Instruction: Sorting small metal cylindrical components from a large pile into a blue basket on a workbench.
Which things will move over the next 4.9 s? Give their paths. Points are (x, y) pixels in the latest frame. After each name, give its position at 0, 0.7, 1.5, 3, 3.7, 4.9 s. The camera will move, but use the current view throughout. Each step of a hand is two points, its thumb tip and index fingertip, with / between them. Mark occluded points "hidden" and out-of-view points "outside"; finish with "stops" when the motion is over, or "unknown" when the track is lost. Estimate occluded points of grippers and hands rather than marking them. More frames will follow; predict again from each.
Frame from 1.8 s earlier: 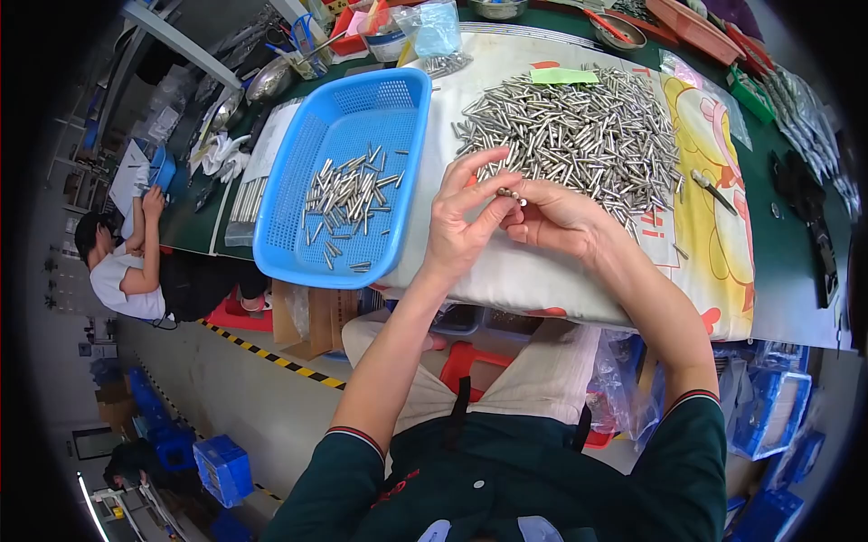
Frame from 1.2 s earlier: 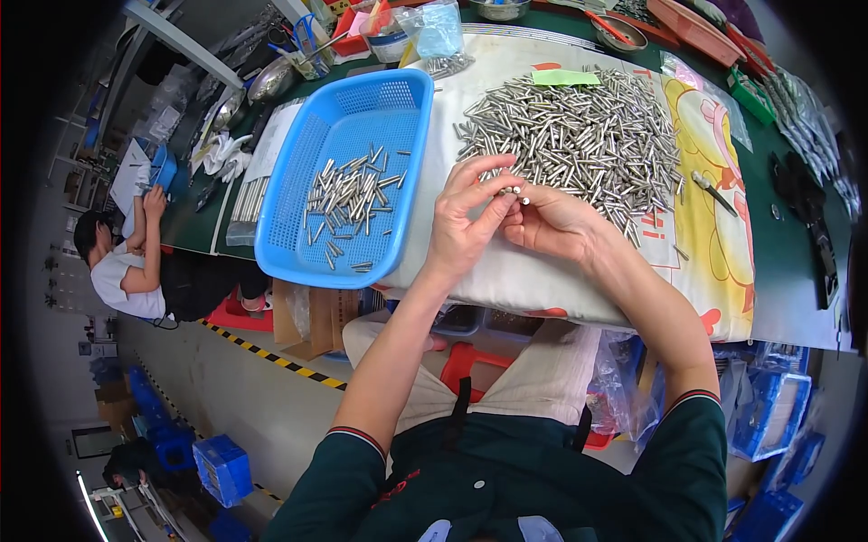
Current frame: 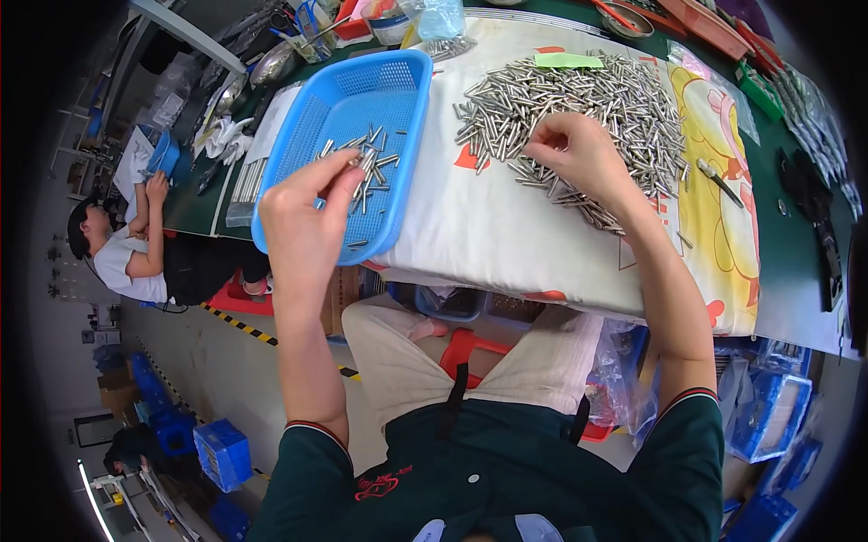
small bunch of metal cylinders: hidden hidden (498, 197) (500, 154) stops
left hand: (353, 174)/(347, 154) (488, 181)/(494, 169) (489, 201)/(489, 195) (490, 159)/(491, 148) (492, 164)/(493, 151) (490, 161)/(501, 155)
right hand: (528, 151)/(536, 147) (522, 191)/(525, 185) (529, 153)/(530, 148) (510, 164)/(506, 154) (510, 165)/(505, 153) (505, 164)/(513, 164)

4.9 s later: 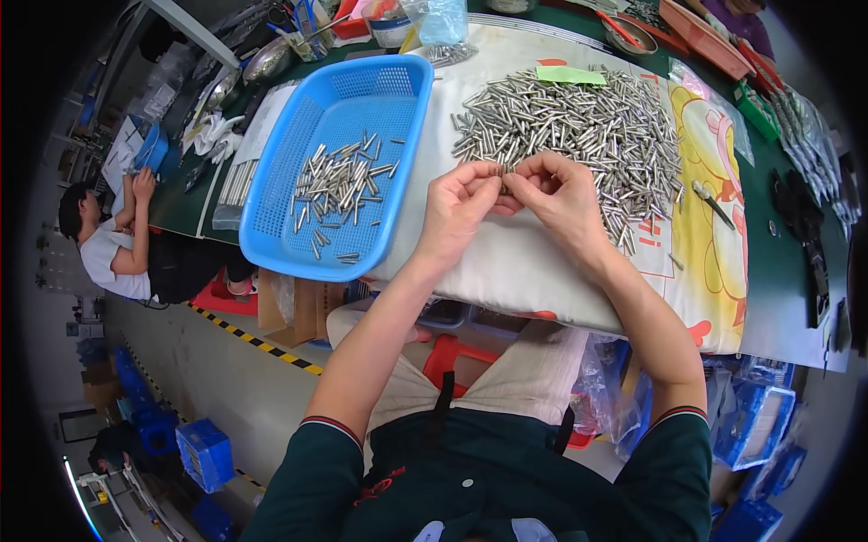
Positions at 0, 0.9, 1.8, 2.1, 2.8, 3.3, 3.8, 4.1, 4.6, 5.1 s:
small bunch of metal cylinders: (506, 175) (516, 196) (514, 197) (518, 200) (557, 161) (570, 146) (520, 201) (513, 137) hidden hidden
left hand: (493, 178)/(504, 172) (502, 187)/(516, 188) (512, 202)/(518, 175) (515, 205)/(521, 176) (506, 188)/(511, 168) (513, 201)/(517, 183) (515, 209)/(527, 180) (484, 178)/(475, 148) (481, 182)/(481, 168) (524, 207)/(519, 176)
right hand: (508, 182)/(516, 182) (510, 180)/(510, 180) (514, 193)/(507, 182) (519, 194)/(507, 179) (558, 136)/(553, 158) (571, 127)/(560, 144) (516, 183)/(513, 196) (497, 137)/(491, 148) (400, 138)/(404, 128) (559, 179)/(553, 159)

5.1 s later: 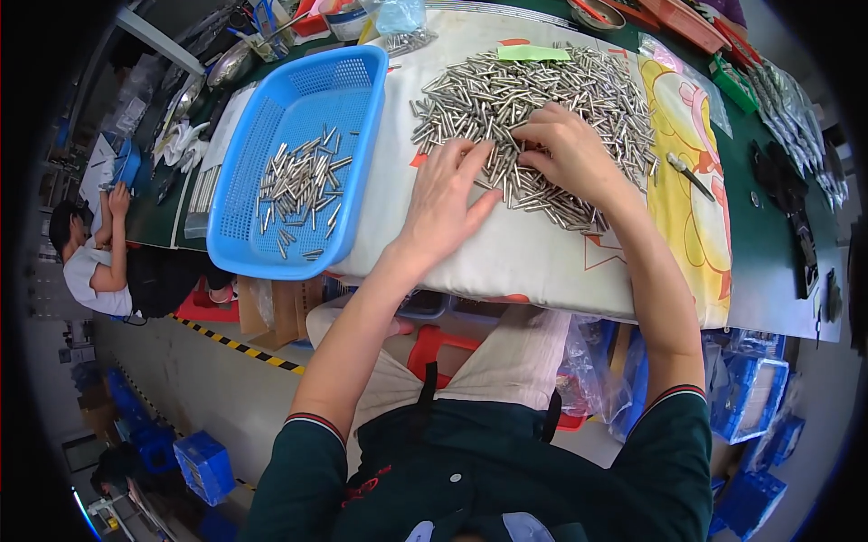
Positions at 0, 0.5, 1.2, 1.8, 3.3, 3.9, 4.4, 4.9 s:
small bunch of metal cylinders: hidden hidden (459, 205) (462, 189) (485, 159) stops
left hand: (488, 188)/(480, 157) (443, 211)/(440, 189) (448, 213)/(445, 205) (443, 192)/(444, 189) (474, 169)/(487, 166) (482, 176)/(485, 169) stops
right hand: (523, 157)/(516, 137) (504, 171)/(504, 163) (483, 186)/(488, 175) (484, 179)/(491, 168) (484, 166)/(484, 150) stops

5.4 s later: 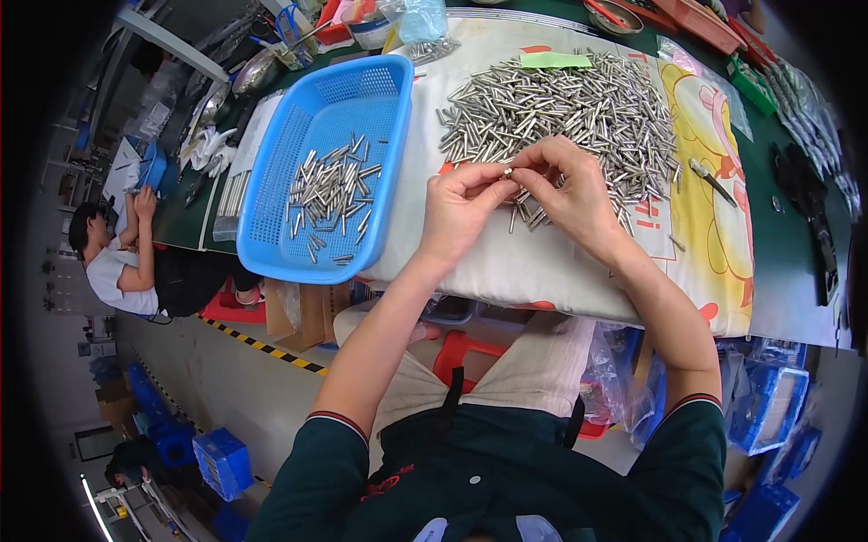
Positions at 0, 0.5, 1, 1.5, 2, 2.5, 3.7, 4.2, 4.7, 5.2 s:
small bunch of metal cylinders: (509, 173) (508, 176) (507, 178) (540, 193) (534, 174) (496, 154) (509, 167) (512, 176) (526, 175) (520, 167)
left hand: (506, 183)/(509, 171) (497, 182)/(503, 165) (508, 188)/(511, 172) (538, 206)/(554, 167) (537, 184)/(551, 169) (493, 153)/(503, 150) (505, 172)/(515, 170) (519, 184)/(528, 180) (516, 182)/(525, 181) (508, 172)/(520, 170)
right hand: (516, 175)/(515, 166) (513, 184)/(512, 162) (515, 183)/(513, 170) (534, 169)/(531, 178) (526, 169)/(527, 178) (529, 155)/(518, 156) (523, 167)/(513, 161) (521, 178)/(522, 171) (537, 153)/(537, 154) (535, 168)/(526, 159)

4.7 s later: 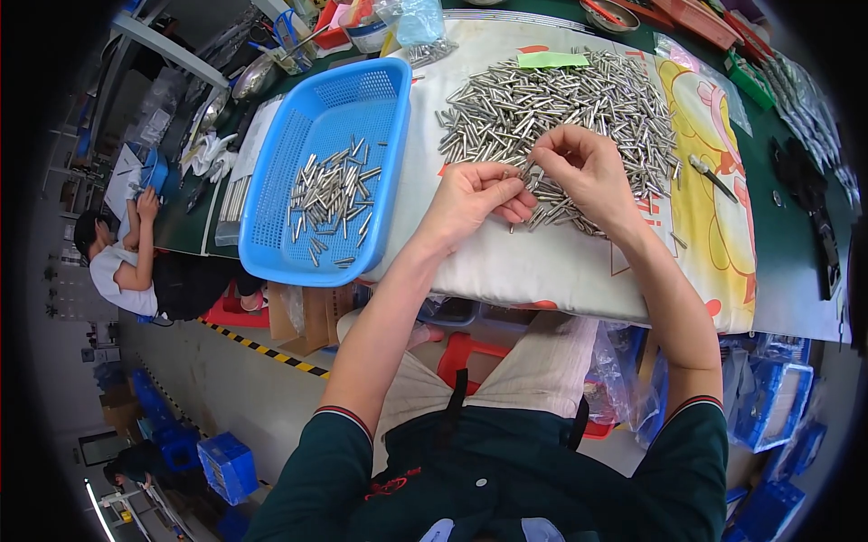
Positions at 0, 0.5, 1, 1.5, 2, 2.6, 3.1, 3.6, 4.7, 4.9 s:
small bunch of metal cylinders: (525, 175) (519, 167) (510, 165) (513, 166) (477, 207) (498, 243) (484, 245) (487, 243) stops
dark scraping blade with taped handle: (712, 179) (712, 179) (712, 179) (712, 179) (712, 179) (712, 179) (706, 177) (627, 189) (554, 226) (540, 233)
left hand: (515, 181)/(524, 181) (506, 172)/(519, 169) (502, 166)/(513, 166) (503, 167)/(516, 166) (475, 214)/(483, 207) (475, 246)/(480, 236) (470, 253)/(473, 243) (474, 248)/(478, 238) stops
right hand: (535, 152)/(535, 153) (534, 167)/(525, 158) (527, 172)/(519, 161) (531, 172)/(525, 164) (537, 155)/(527, 153) (588, 176)/(582, 163) (698, 172)/(698, 161) (664, 165)/(649, 148) unknown

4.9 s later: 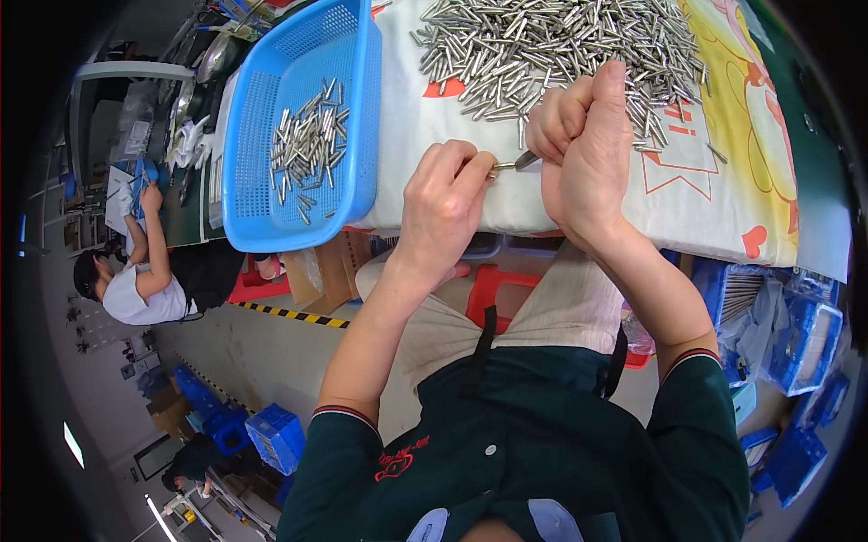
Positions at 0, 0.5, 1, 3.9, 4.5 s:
small bunch of metal cylinders: (499, 169) (501, 169) (501, 169) (483, 161) (481, 163)
dark scraping blade with taped handle: (553, 141) (535, 138) hidden hidden (512, 144)
right hand: (620, 66)/(578, 131) (601, 64)/(564, 132) (531, 68)/(523, 143) unknown

